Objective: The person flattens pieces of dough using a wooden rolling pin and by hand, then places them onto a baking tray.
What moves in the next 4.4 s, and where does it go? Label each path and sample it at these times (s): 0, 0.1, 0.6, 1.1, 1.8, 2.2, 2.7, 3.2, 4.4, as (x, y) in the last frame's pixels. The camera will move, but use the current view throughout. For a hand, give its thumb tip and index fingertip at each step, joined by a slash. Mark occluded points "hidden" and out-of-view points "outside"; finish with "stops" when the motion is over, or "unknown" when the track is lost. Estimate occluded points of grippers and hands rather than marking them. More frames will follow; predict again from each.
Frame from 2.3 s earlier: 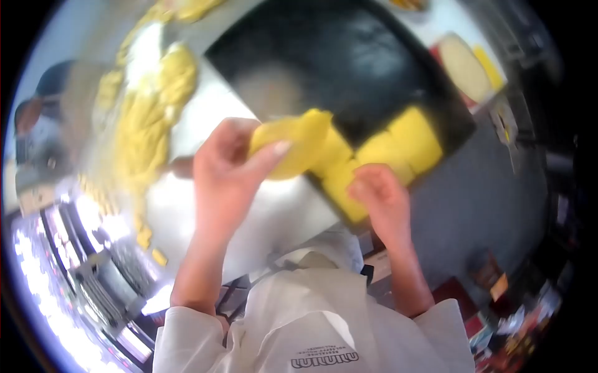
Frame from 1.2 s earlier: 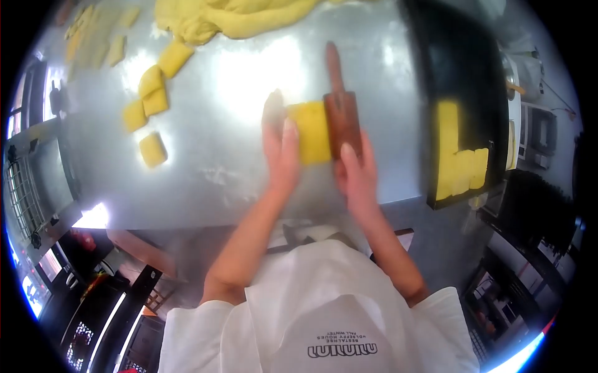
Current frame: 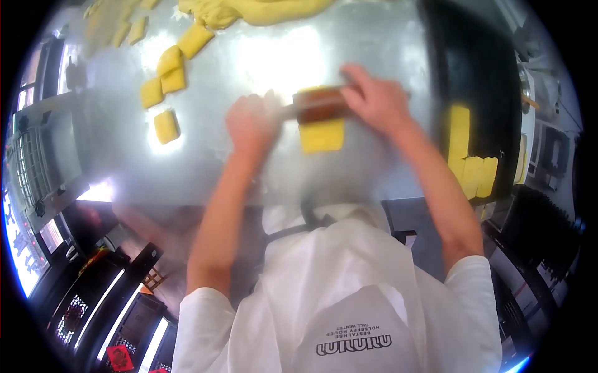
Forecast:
wooden rolling pin: (323, 105) (329, 124) (332, 143) (333, 140) (395, 81) (396, 79) (387, 93) stops
flat yellow dough piece: (320, 122) (320, 122) (320, 122) (320, 122) (320, 122) (320, 122) (321, 123) (335, 139) (494, 179)
left hand: (272, 97)/(265, 113) (271, 117)/(267, 132) (275, 135)/(269, 145) (273, 134)/(270, 137) (370, 157)/(336, 106) (363, 146)/(339, 105) (318, 98)/(311, 80) (333, 145)/(325, 134) (505, 170)/(503, 164)
right hand: (344, 92)/(349, 72) (343, 121)/(348, 88) (339, 150)/(347, 110) (342, 143)/(356, 108) (415, 93)/(413, 90) (415, 90)/(412, 89) (424, 115)/(437, 100) (372, 163)/(363, 154) (503, 195)/(504, 192)

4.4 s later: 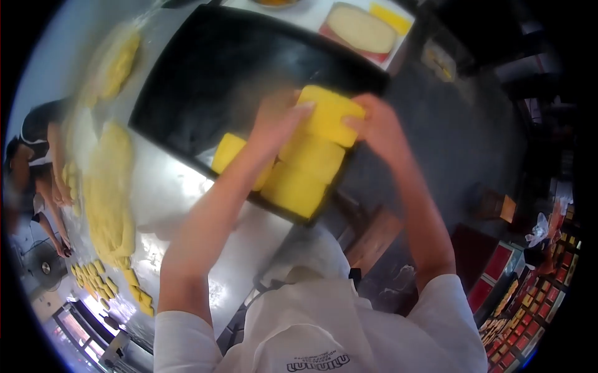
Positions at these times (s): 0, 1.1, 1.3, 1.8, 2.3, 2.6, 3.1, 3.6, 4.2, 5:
wooden rolling pin: (180, 227) (180, 227) (180, 227) (180, 227) (180, 227) (176, 233) (195, 235) stops
flat yellow dough piece: (330, 116) (348, 85) stops
flat yellow dough piece: (130, 277) (130, 277) (130, 277) (130, 277) (130, 277) (130, 277) (134, 275) (160, 275) (174, 272) hidden
left hand: (309, 106)/(306, 99) (325, 70)/(320, 58) (355, 108)/(349, 75) (298, 111)/(299, 94) (191, 265)/(185, 257) (164, 297)/(162, 292) (128, 277)/(127, 276) (173, 288)/(157, 283) (182, 281)/(162, 270) (166, 273)/(150, 265)
right hand: (345, 120)/(350, 109) (382, 78)/(376, 72) (386, 73)/(382, 66) (348, 121)/(345, 113) (202, 247)/(179, 219) (181, 248)/(166, 225) (198, 253)/(188, 234) (199, 248)/(191, 229) stops

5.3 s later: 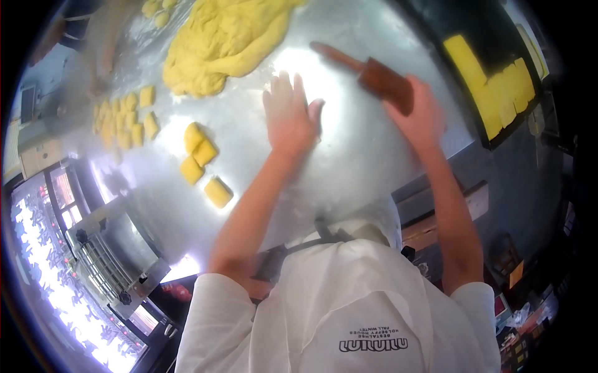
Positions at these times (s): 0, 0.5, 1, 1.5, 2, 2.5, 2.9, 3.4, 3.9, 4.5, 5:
wooden rolling pin: (386, 85) (390, 82) (393, 85) (392, 94) (383, 87) (388, 83) (406, 77) (393, 71) (379, 77) (385, 80) (397, 98)
flat yellow dough piece: hidden (299, 136) (305, 125) (309, 135) (309, 135) (309, 135) (309, 135) (309, 135) (312, 147) (338, 142) (345, 152)
left hand: (315, 99)/(296, 73) (282, 120)/(270, 105) (298, 135)/(291, 124) outside outside outside (306, 33)/(304, 27) (243, 101)/(237, 75) (309, 146)/(293, 133) (350, 154)/(344, 143) (387, 148)/(340, 127)
right hand: (390, 103)/(407, 76) (391, 100)/(409, 72) (389, 103)/(411, 77) (391, 109)/(412, 84) (392, 105)/(413, 79) (398, 101)/(417, 80) (402, 90)/(426, 77) (393, 87)/(415, 66) (389, 94)/(402, 64) (396, 102)/(404, 70) (413, 123)/(420, 90)

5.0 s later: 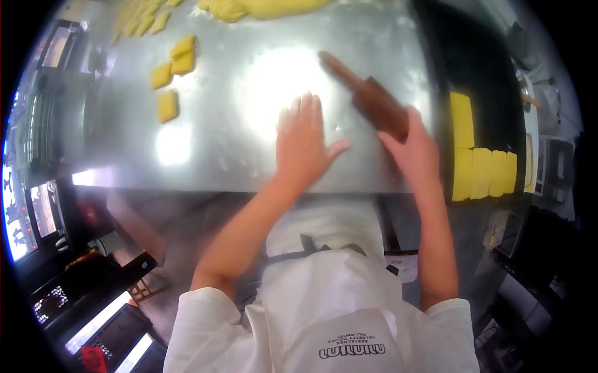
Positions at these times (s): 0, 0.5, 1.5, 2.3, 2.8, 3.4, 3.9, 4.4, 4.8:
wooden rolling pin: (381, 108) (333, 120) (335, 117) (398, 112) (393, 122) (365, 132) (332, 147) (338, 170) (393, 94)
flat yellow dough piece: (303, 126) (304, 140) (304, 140) (315, 140) (328, 142) (330, 143) (330, 143) (330, 143) (332, 148)
left hand: (347, 139)/(314, 90) (233, 137)/(222, 118) (254, 116)/(251, 116) (322, 139)/(289, 119) (351, 145)/(311, 117) (262, 122)/(262, 107) (278, 130)/(269, 141) (283, 153)/(277, 163) (319, 119)/(306, 95)
right hand: (385, 133)/(407, 108) (348, 142)/(352, 99) (353, 90)/(360, 81) (404, 134)/(417, 123) (394, 145)/(416, 125) (371, 162)/(388, 122) (350, 140)/(359, 112) (351, 182)/(364, 139) (399, 115)/(414, 111)

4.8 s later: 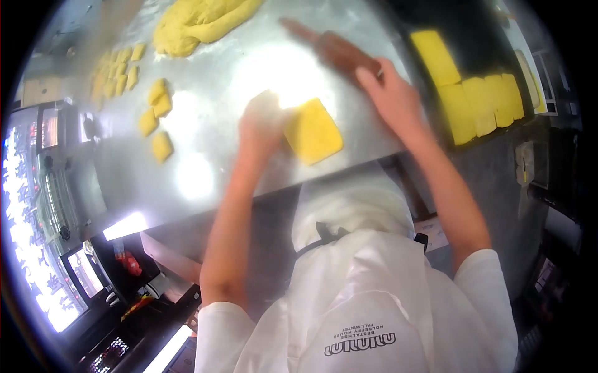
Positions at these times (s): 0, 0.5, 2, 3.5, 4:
wooden rolling pin: (347, 58) (360, 59) (324, 95) (343, 40) (342, 42)
flat yellow dough piece: (312, 131) (308, 106) (293, 120) (293, 120) (292, 109)
left hand: (285, 110)/(268, 93) (301, 118)/(296, 109) (219, 119)/(214, 108) (325, 116)/(294, 87) (251, 100)/(246, 87)
right hand: (358, 75)/(377, 66) (367, 81)/(387, 69) (339, 114)/(335, 71) (351, 56)/(370, 45) (289, 66)/(283, 68)

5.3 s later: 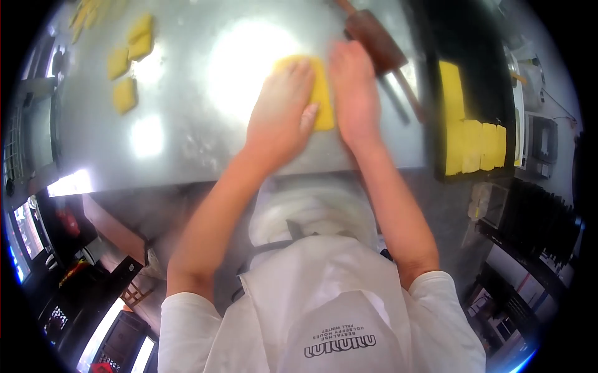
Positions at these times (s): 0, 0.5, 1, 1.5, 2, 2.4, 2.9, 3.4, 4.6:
wooden rolling pin: (376, 42) (376, 42) (373, 42) (373, 41) (372, 43) (365, 49) (313, 92) (383, 55) (368, 65)
flat yellow dough piece: (306, 94) (308, 97) (298, 89) (304, 95) (304, 95) (304, 95) (304, 95) (306, 94) (263, 97)
left hand: (313, 105)/(310, 69) (308, 111)/(310, 78) (360, 104)/(324, 53) (289, 58)/(290, 39) (352, 96)/(323, 44) (272, 49)/(249, 18) (256, 67)/(242, 82) (305, 71)/(293, 56) (237, 103)/(223, 84)
right hand: (361, 60)/(349, 43) (358, 106)/(354, 86) (373, 65)/(400, 44) (370, 61)/(399, 46) (371, 63)/(398, 46) (370, 73)/(391, 46) (327, 106)/(339, 69) (390, 69)/(403, 62) (368, 82)/(392, 64)

